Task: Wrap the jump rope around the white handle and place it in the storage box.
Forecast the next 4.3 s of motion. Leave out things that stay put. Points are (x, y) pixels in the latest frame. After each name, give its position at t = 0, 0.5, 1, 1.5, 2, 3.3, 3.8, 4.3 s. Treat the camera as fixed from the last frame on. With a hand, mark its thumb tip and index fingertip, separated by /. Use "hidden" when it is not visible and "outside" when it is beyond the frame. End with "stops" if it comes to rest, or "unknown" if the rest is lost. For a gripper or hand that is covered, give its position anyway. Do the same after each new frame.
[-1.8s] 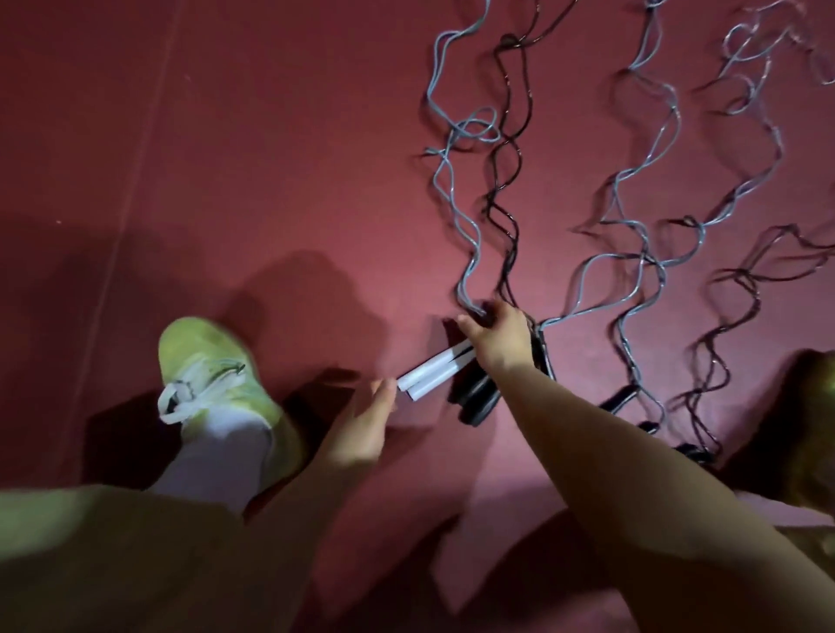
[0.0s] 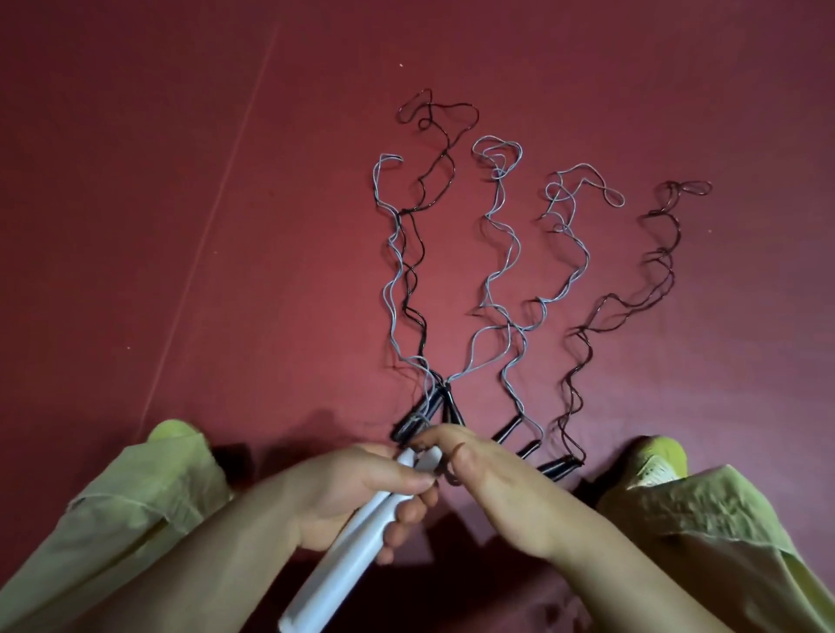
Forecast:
gray jump rope with white handles: (385, 502) (351, 429) (360, 480) (358, 472) (350, 479) (369, 423) (372, 387) (383, 425)
left hand: (443, 489)/(426, 499) (400, 404)/(415, 394) (416, 504)/(404, 500) (419, 475)/(411, 462) (416, 463)/(413, 437) (402, 386)/(392, 430) (389, 383)/(397, 373) (407, 428)/(382, 407)
right hand: (438, 456)/(406, 464) (411, 430)/(407, 461) (393, 470)/(400, 468) (375, 416)/(396, 416) (377, 408)/(382, 417) (408, 373)/(397, 435) (396, 380)/(411, 433) (390, 391)/(394, 447)

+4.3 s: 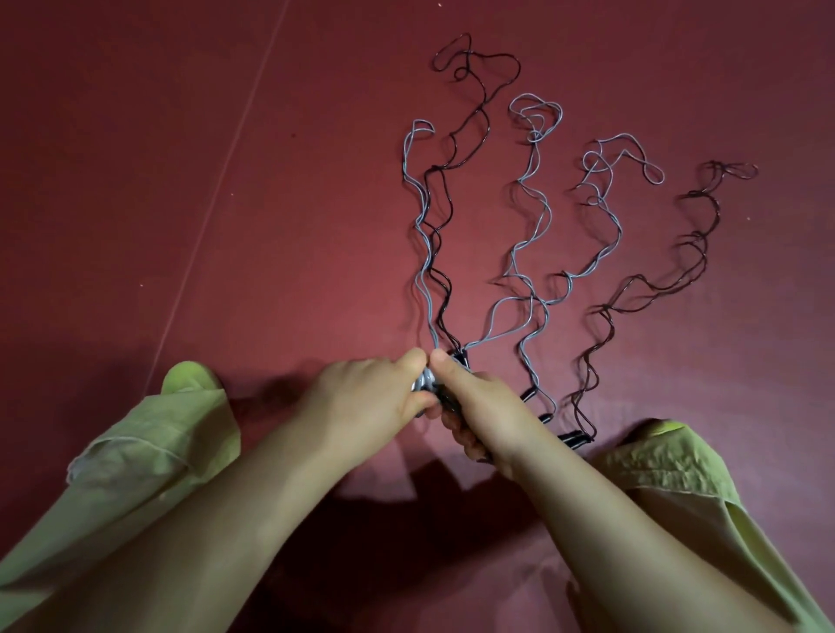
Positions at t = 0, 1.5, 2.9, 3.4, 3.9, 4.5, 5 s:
gray jump rope with white handles: (423, 381) (430, 352) (422, 397) (416, 385) (403, 403) (336, 357) (371, 362)
left hand: (444, 387)/(418, 363) (445, 360)/(423, 385) (428, 415)/(409, 438) (420, 408)/(408, 436) (451, 416)/(430, 423) (385, 356)/(368, 366) (419, 365)/(402, 372)
right hand: (431, 347)/(429, 404) (453, 347)/(454, 388) (467, 357)/(465, 377) unknown

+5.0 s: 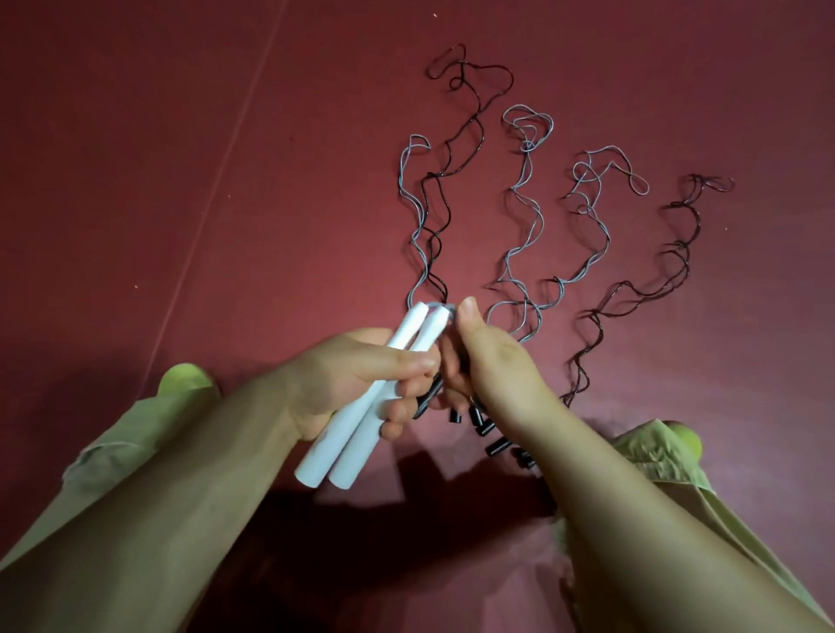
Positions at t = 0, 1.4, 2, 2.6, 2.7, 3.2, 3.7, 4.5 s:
gray jump rope with white handles: (395, 363) (426, 390) (425, 359) (395, 367) (419, 400) (432, 386) (425, 367) (419, 372)
left hand: (444, 366)/(428, 372) (472, 414)/(481, 409) (468, 351)/(462, 329) (417, 378)/(397, 377) (446, 420)/(431, 412) (472, 376)/(480, 388) (471, 376)/(464, 316) (428, 378)/(390, 372)
right hand: (454, 289)/(448, 376) (451, 330)/(469, 365) (459, 326)/(466, 365) (451, 385)/(451, 391) (454, 393)/(450, 392) (454, 326)/(481, 358) (465, 331)/(469, 368) (460, 328)/(449, 390)

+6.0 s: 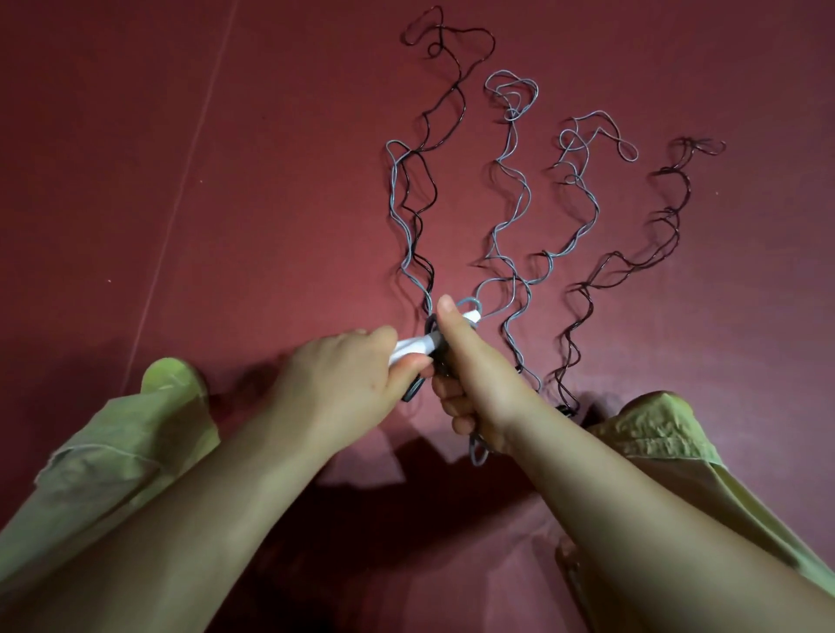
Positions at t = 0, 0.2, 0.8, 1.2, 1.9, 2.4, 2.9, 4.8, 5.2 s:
gray jump rope with white handles: (417, 346) (421, 354) (422, 342) (423, 332) (411, 330) (421, 338) (420, 330) (409, 327) (409, 314)
right hand: (433, 301)/(438, 367) (428, 322)/(446, 373) unknown

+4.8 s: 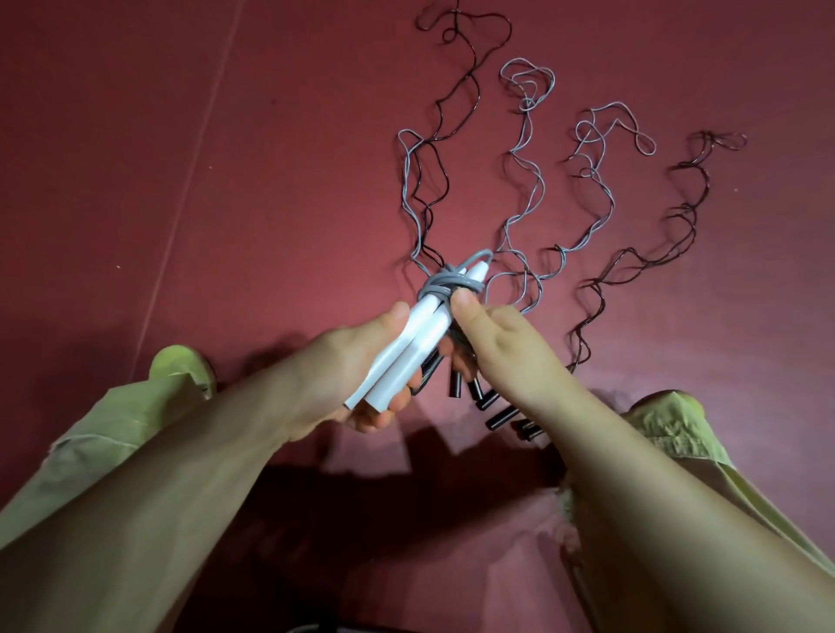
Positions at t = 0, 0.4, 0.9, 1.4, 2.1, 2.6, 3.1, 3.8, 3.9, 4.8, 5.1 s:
gray jump rope with white handles: (427, 321) (426, 307) (437, 327) (450, 323) (434, 321) (427, 326) (458, 321) (434, 323) (431, 322) (438, 327) (442, 324)
left hand: (415, 306)/(424, 384) (420, 308)/(386, 351) (458, 360)/(436, 368) (414, 303)/(481, 439) (418, 311)/(421, 396) (425, 343)/(386, 341) (466, 328)/(475, 388) (408, 308)/(421, 378) (405, 308)/(414, 371) (425, 293)/(416, 352) (422, 300)/(466, 381)
right hand: (450, 279)/(454, 359) (450, 272)/(417, 355) (452, 299)/(437, 340) (486, 291)/(430, 318) (454, 292)/(462, 366) (451, 283)/(430, 357) (468, 304)/(453, 344) (446, 304)/(442, 369) (442, 303)/(455, 382) (447, 302)/(442, 366) (458, 300)/(444, 358)

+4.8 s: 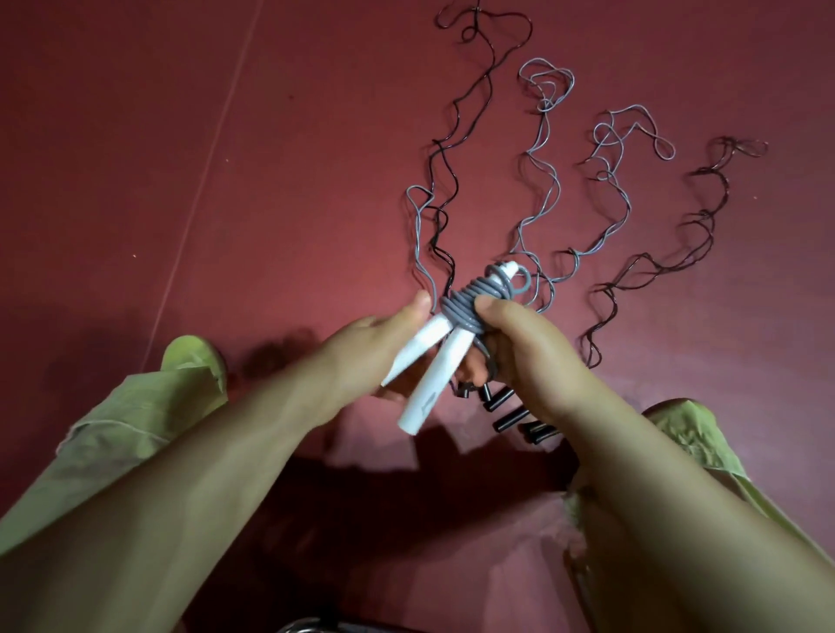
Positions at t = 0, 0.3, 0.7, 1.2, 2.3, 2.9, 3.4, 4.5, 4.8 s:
gray jump rope with white handles: (455, 326) (460, 323) (437, 317) (442, 308) (468, 300) (448, 305) (446, 319) (446, 302) (468, 317)
left hand: (443, 292)/(432, 351) (442, 299)/(483, 383) (421, 295)/(434, 365) (430, 302)/(407, 340) (439, 291)/(476, 375) (433, 303)/(424, 351) (450, 366)/(408, 344) (419, 298)/(427, 343) (461, 356)/(417, 355)
right hand: (465, 302)/(458, 366) (477, 300)/(461, 358) (456, 304)/(450, 343) (456, 286)/(434, 340) (476, 307)/(438, 331) (458, 297)/(465, 372) (454, 295)/(456, 353) (467, 289)/(440, 354) (446, 305)/(447, 355)

